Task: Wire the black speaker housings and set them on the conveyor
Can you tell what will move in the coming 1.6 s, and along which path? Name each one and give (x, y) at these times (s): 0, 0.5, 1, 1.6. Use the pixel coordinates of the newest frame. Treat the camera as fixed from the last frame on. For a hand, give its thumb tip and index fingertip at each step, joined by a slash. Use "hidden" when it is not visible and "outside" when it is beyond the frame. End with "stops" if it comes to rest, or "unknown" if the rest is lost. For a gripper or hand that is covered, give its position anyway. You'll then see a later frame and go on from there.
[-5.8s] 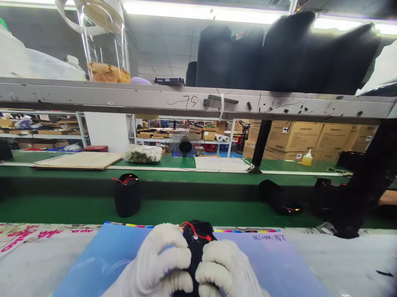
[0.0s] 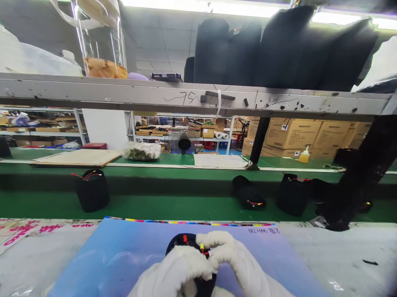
right hand: (198, 263)/(198, 265) (207, 280)/(204, 275) (222, 272)/(208, 272) (206, 223)/(197, 218)

